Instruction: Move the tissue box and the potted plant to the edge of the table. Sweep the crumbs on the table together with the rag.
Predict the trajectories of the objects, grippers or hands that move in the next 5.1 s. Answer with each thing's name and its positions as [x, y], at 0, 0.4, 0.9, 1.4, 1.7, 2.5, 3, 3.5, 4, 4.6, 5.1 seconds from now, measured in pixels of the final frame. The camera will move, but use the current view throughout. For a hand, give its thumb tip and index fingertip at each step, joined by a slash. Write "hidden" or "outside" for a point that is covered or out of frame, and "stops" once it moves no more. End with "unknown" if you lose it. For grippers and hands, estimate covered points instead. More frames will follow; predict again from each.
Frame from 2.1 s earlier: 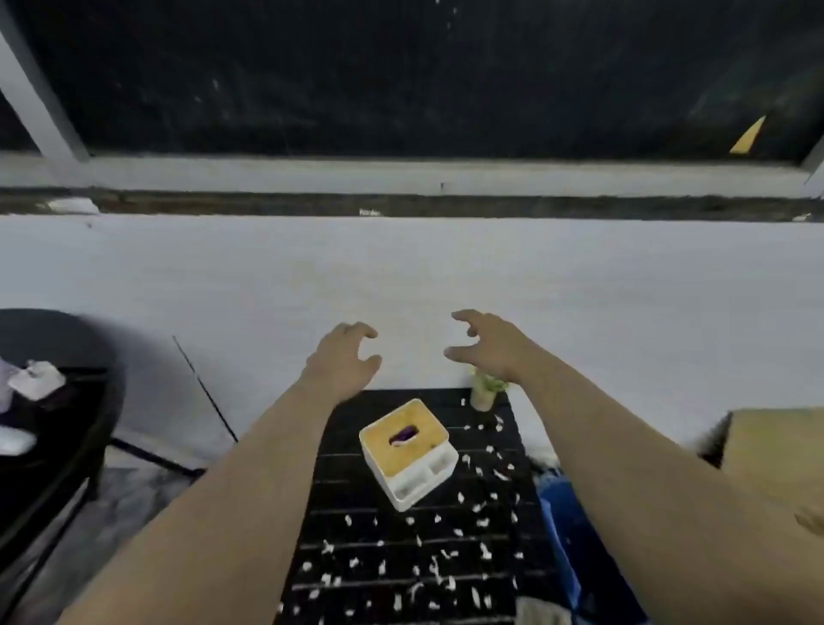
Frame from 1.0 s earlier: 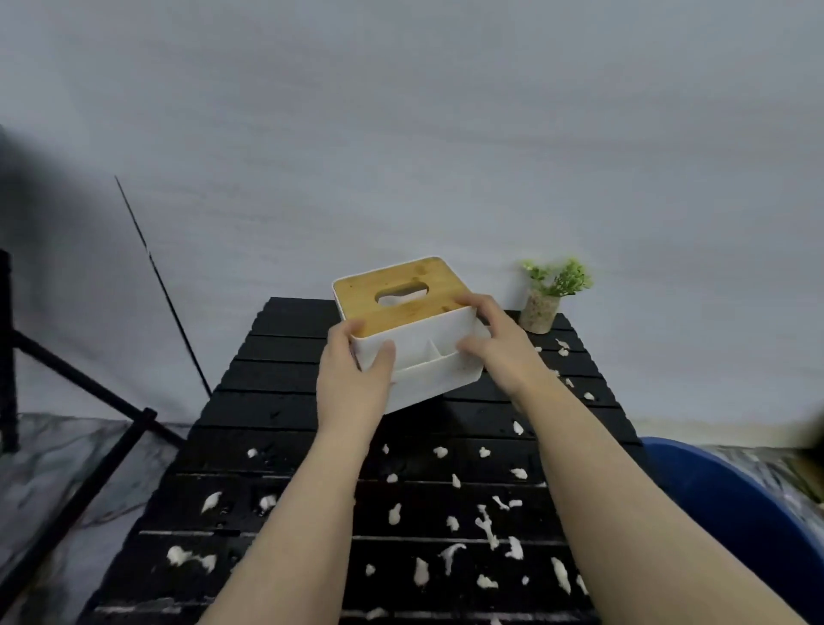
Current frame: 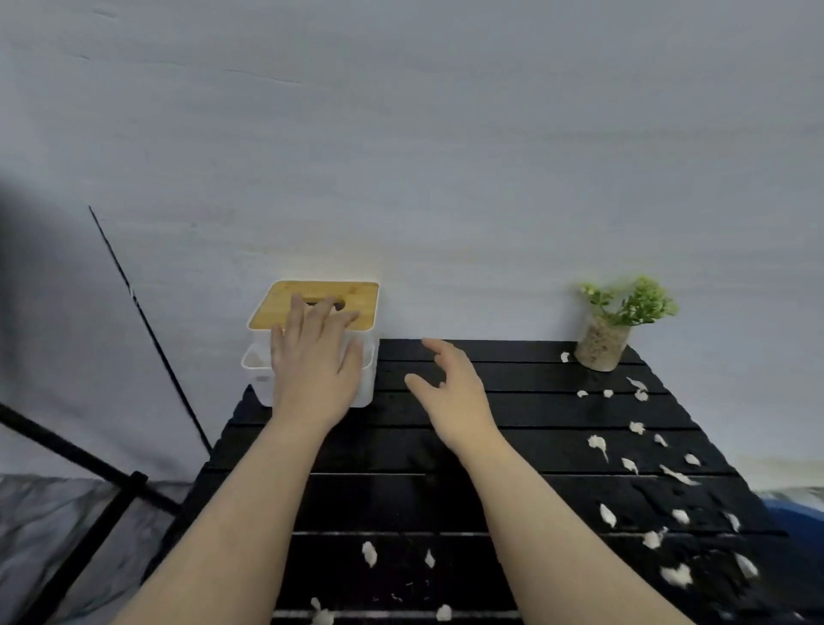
small potted plant: [613, 326] [618, 318] [611, 314] [477, 308] [413, 327] stops
left hand: [355, 334]/[354, 305] [379, 342]/[364, 319] [383, 340]/[363, 317] [381, 334]/[366, 311] [385, 342]/[368, 309] outside unknown
right hand: [408, 372]/[422, 332] [593, 336]/[632, 315] [589, 324]/[650, 308] [461, 320]/[510, 283] [394, 351]/[444, 305] outside outside outside outside outside outside

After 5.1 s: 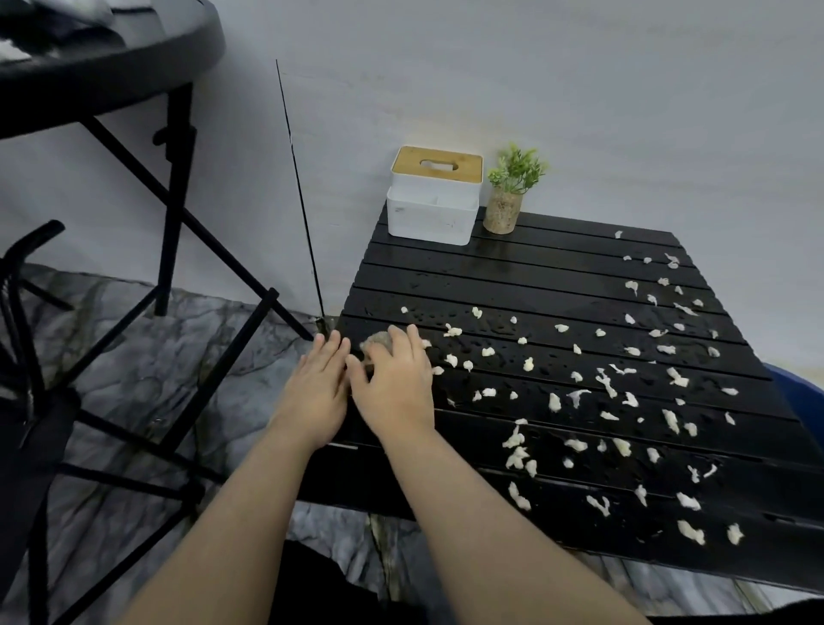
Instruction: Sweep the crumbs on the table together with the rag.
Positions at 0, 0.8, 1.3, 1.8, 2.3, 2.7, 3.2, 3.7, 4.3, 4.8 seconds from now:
gray rag: [377, 348] [448, 339] [430, 340] [472, 341] [454, 348] [478, 332] [459, 330] [467, 301] [510, 304] [463, 295]
left hand: [348, 365]/[344, 334] [350, 364]/[344, 328] [339, 370]/[334, 335] [333, 376]/[331, 340] [334, 375]/[331, 340] [332, 376]/[330, 339] [375, 327]/[372, 296] stops
right hand: [358, 358]/[367, 345] [455, 335]/[449, 333] [435, 341]/[428, 335] [477, 341]/[465, 341] [464, 353]/[449, 352] [475, 329]/[472, 328] [466, 336]/[456, 329] [470, 305]/[464, 298] [513, 316]/[510, 300] [453, 325]/[456, 282]

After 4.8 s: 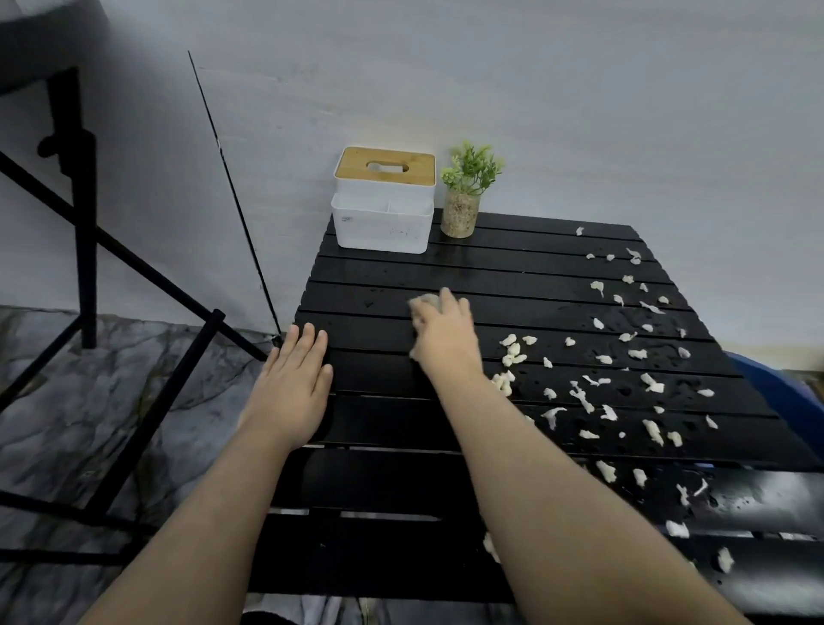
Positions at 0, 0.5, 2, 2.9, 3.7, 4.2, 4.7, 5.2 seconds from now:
gray rag: [422, 312] [409, 506] [458, 483] [489, 360] [501, 317] [585, 527] [637, 534] [741, 537]
left hand: [325, 360]/[318, 325] [356, 444]/[341, 395] [407, 472]/[393, 419] [399, 397]/[390, 355] [399, 397]/[390, 355] [514, 437]/[499, 393] [567, 462]/[548, 410] [568, 463]/[549, 410]
right hand: [413, 345]/[413, 298] [430, 558]/[401, 511] [473, 524]/[450, 482] [496, 386]/[479, 351] [505, 330]/[492, 307] [614, 578]/[570, 530] [667, 571]/[623, 532] [768, 568]/[722, 521]

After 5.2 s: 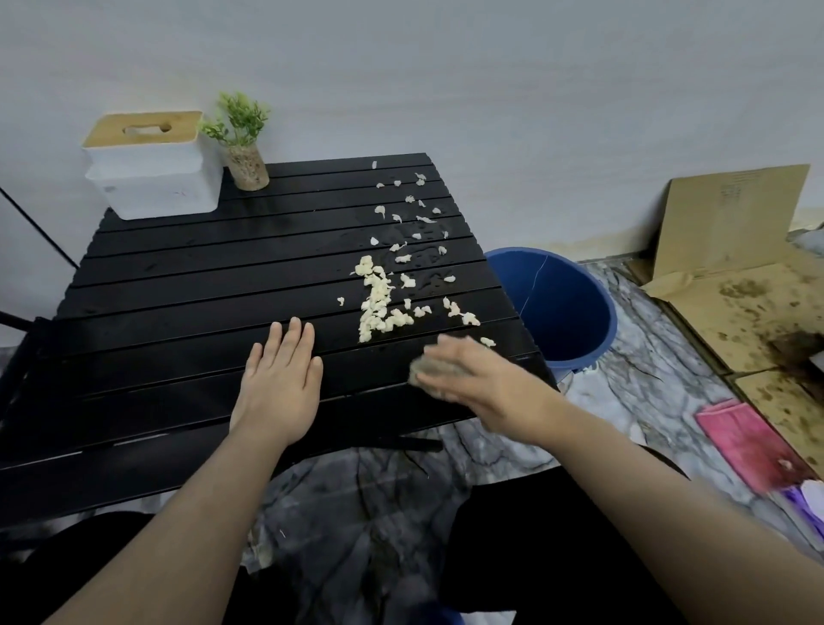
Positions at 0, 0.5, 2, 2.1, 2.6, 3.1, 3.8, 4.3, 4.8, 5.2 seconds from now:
gray rag: [433, 371] [445, 334] [354, 286] [336, 326] [445, 337] [436, 311] [401, 271] [422, 270] [432, 178] [400, 168]
left hand: [313, 355]/[304, 319] [313, 354]/[303, 318] [292, 288]/[285, 260] [293, 289]/[285, 262] [368, 270]/[359, 245] [378, 275]/[366, 249] [349, 257]/[340, 234] [349, 254]/[342, 230] [341, 226]/[332, 206] [342, 222]/[335, 202]
right hand: [448, 387]/[422, 364] [461, 348]/[436, 326] [362, 301]/[347, 288] [357, 343]/[332, 328] [461, 347]/[434, 331] [446, 322]/[426, 305] [411, 293]/[392, 273] [428, 288]/[412, 265] [436, 174]/[422, 164] [397, 164]/[392, 161]

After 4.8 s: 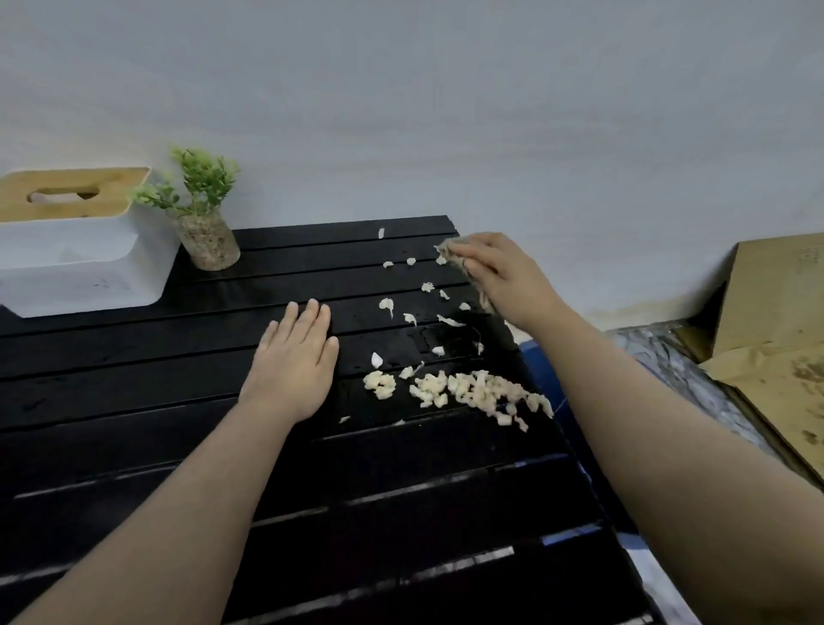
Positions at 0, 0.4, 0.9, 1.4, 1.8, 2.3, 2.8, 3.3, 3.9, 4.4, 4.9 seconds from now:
gray rag: [463, 267] [416, 234] [398, 231] [430, 255] [424, 317] [445, 336] [406, 353] [426, 354] [451, 321] [410, 396] [444, 402]
white crumbs: [469, 387] [469, 387] [469, 387] [469, 387] [469, 387] [469, 387] [469, 387] [469, 387] [469, 387] [464, 404] [501, 414]
left hand: [331, 333]/[320, 299] [332, 329]/[325, 294] [333, 329]/[325, 292] [333, 331]/[326, 294] [332, 332]/[326, 295] [332, 332]/[325, 296] [331, 332]/[325, 297] [331, 332]/[325, 297] [309, 324]/[305, 294] [288, 392]/[280, 347] [288, 391]/[280, 347]
right hand: [469, 263]/[449, 247] [412, 231]/[406, 225] [390, 219]/[379, 214] [421, 249]/[401, 244] [422, 312]/[399, 312] [445, 327]/[419, 326] [405, 348]/[380, 350] [421, 346]/[396, 348] [440, 312]/[412, 307] [407, 389]/[390, 399] [448, 399]/[439, 419]

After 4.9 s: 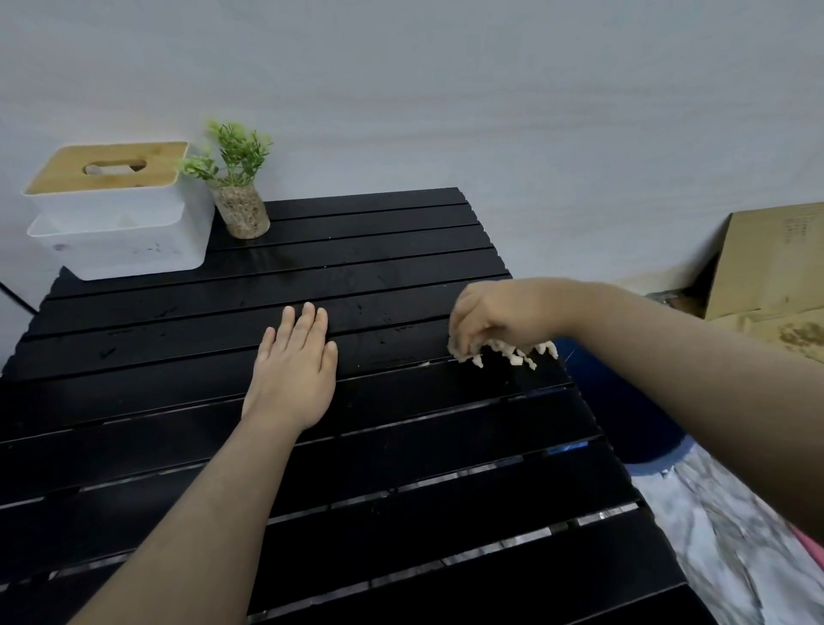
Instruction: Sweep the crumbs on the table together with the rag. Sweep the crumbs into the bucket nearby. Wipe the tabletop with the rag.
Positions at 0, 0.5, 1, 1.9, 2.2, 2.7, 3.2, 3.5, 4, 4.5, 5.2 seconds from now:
gray rag: [463, 344] [393, 376] [467, 294] [528, 267] [498, 340] [540, 324] [453, 320] [512, 318] [501, 327] [460, 348] [455, 366]
white crumbs: [512, 353] [509, 335] [547, 332] hidden hidden hidden hidden hidden hidden hidden hidden
left hand: [328, 338]/[317, 303] [330, 336]/[318, 303] [407, 326]/[393, 291] [440, 328]/[428, 294] [440, 329]/[427, 296] [434, 326]/[424, 295] [349, 359]/[338, 320] stops
right hand: [467, 341]/[459, 359] [395, 405]/[386, 371] [470, 313]/[465, 285] [541, 273]/[524, 256] [511, 366]/[491, 340] [542, 298]/[525, 278] [453, 356]/[440, 308] [524, 339]/[504, 299] [510, 352]/[490, 316] [437, 353]/[442, 318] [439, 349]/[435, 348]

